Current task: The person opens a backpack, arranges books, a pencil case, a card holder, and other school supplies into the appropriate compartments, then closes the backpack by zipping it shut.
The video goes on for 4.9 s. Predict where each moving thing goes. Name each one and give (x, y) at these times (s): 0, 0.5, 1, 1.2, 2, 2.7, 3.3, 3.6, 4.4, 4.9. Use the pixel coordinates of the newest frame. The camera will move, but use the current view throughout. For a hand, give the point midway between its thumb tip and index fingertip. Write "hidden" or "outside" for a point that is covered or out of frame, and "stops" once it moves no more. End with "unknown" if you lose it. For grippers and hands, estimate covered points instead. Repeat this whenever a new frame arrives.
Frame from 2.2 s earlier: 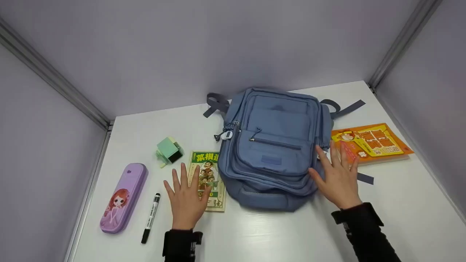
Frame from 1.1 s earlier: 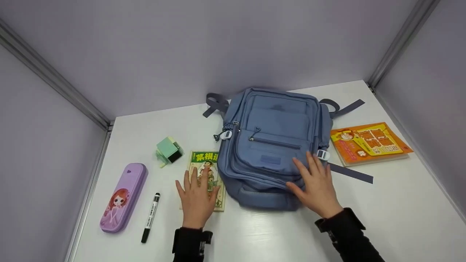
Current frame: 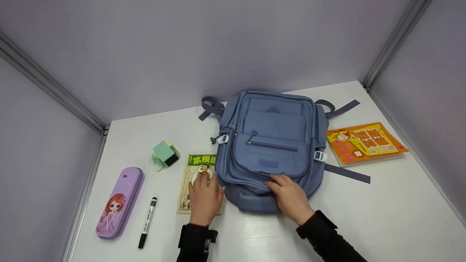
left hand: (221, 178) (208, 155) (218, 145) (220, 147) (220, 154) (216, 164) (216, 183) (219, 197) (219, 187) (214, 190)
right hand: (271, 184) (278, 190) (279, 190) (279, 190) (277, 190) (279, 190) (279, 190) (279, 190) (278, 190) (284, 192)

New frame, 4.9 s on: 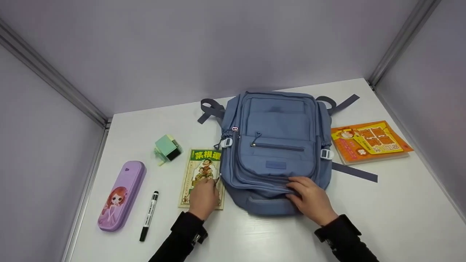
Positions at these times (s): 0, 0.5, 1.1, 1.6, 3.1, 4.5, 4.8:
left hand: (216, 185) (226, 195) (260, 210) (282, 214) (250, 189) (233, 186) (265, 197)
right hand: (287, 189) (287, 186) (288, 186) (288, 186) (279, 205) (326, 193) (325, 193)

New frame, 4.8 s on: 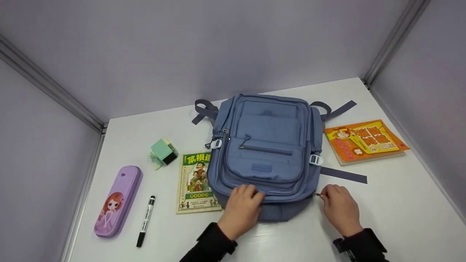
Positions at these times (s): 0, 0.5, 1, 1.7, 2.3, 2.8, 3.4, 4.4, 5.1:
left hand: (261, 199) (294, 201) (284, 199) (279, 193) (278, 194) (278, 196) (278, 195) (187, 203) (182, 200)
right hand: (322, 194) (319, 194) (322, 193) (328, 168) (325, 154) (317, 161) (292, 196) (291, 193) (292, 188)

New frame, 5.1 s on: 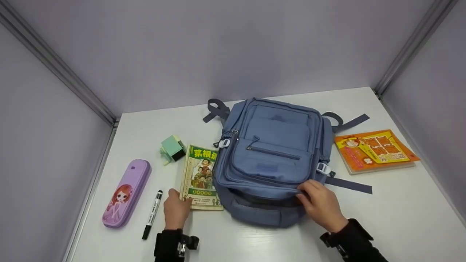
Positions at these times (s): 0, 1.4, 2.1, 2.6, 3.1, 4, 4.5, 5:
green and cream book: (202, 178) (223, 208) (263, 174) hidden hidden hidden hidden hidden
left hand: (187, 196) (195, 199) (245, 168) unknown
right hand: (298, 191) (311, 160) (310, 160) (311, 163) (310, 164) (304, 183) (344, 157) (363, 165)

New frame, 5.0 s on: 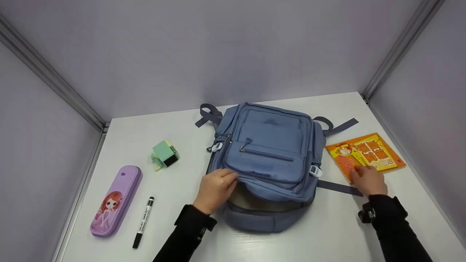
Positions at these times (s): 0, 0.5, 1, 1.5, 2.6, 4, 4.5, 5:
orange book: (365, 155) (367, 158) (368, 156) (365, 155) (368, 157) (365, 151) (348, 159) (298, 231)
left hand: (238, 176) (237, 176) (238, 176) (238, 176) (239, 177) (239, 174) (240, 163) (240, 162)
right hand: (353, 169) (369, 173) (371, 167) (369, 170) (376, 175) (380, 162) (368, 169) (319, 207)

